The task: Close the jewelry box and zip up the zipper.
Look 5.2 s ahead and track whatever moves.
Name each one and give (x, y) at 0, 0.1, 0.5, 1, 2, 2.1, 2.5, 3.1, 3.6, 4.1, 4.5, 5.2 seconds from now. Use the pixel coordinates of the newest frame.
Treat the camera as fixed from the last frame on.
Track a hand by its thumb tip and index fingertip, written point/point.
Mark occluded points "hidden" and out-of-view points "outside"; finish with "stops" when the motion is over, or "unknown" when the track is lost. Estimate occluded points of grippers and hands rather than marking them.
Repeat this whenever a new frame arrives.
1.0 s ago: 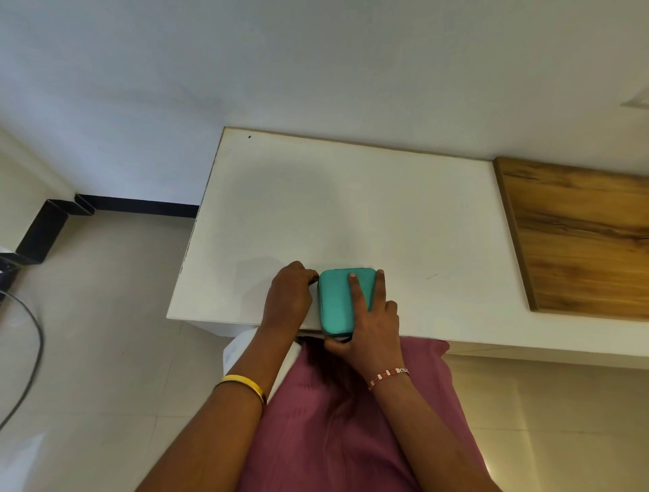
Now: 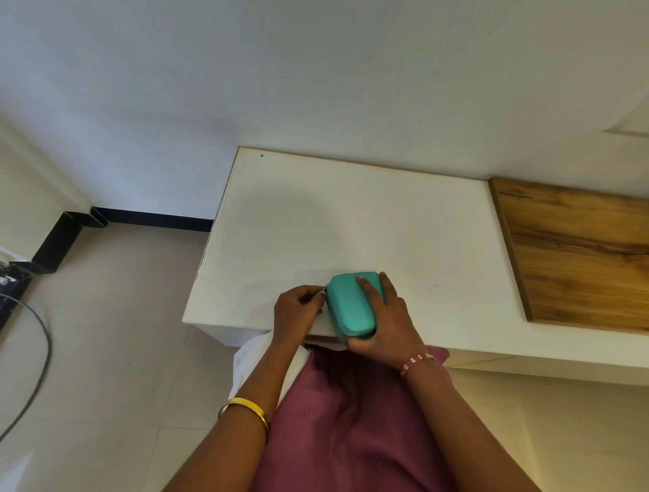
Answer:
teal zippered jewelry box: (354, 302) (353, 299) (342, 300) (363, 327) (364, 335) (365, 333) (365, 332) (349, 337) (342, 295) (337, 296) (326, 292) (345, 302)
left hand: (320, 293)/(323, 288) (321, 289)/(328, 287) (315, 285)/(357, 293) (356, 301)/(382, 318) (349, 300)/(375, 322) (349, 301)/(376, 322) (351, 302)/(375, 319) (337, 301)/(368, 320) unknown
right hand: (341, 340)/(359, 275) (343, 331)/(360, 272) (330, 317)/(352, 283) (345, 274)/(372, 284) (350, 281)/(344, 279) (355, 281)/(351, 276) (369, 287)/(369, 283) (327, 296)/(321, 296) (328, 308)/(329, 317) (341, 324)/(338, 321) (355, 317)/(356, 313) (384, 282)/(382, 280)

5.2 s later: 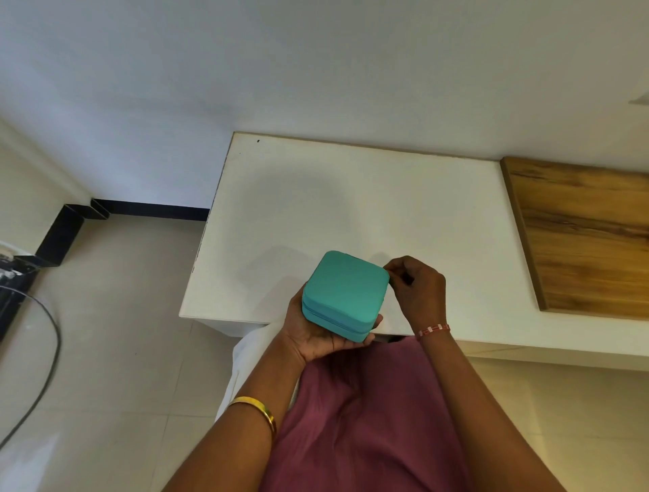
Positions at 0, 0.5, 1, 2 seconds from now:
teal zippered jewelry box: (345, 294) (346, 294) (350, 292) (325, 246)
left hand: (333, 276)/(374, 287) (323, 275)/(357, 282) (310, 287)/(324, 287) (313, 264)/(292, 234)
right hand: (386, 272)/(384, 271) (375, 274)/(373, 272) (362, 285)/(379, 269) (327, 261)/(354, 229)

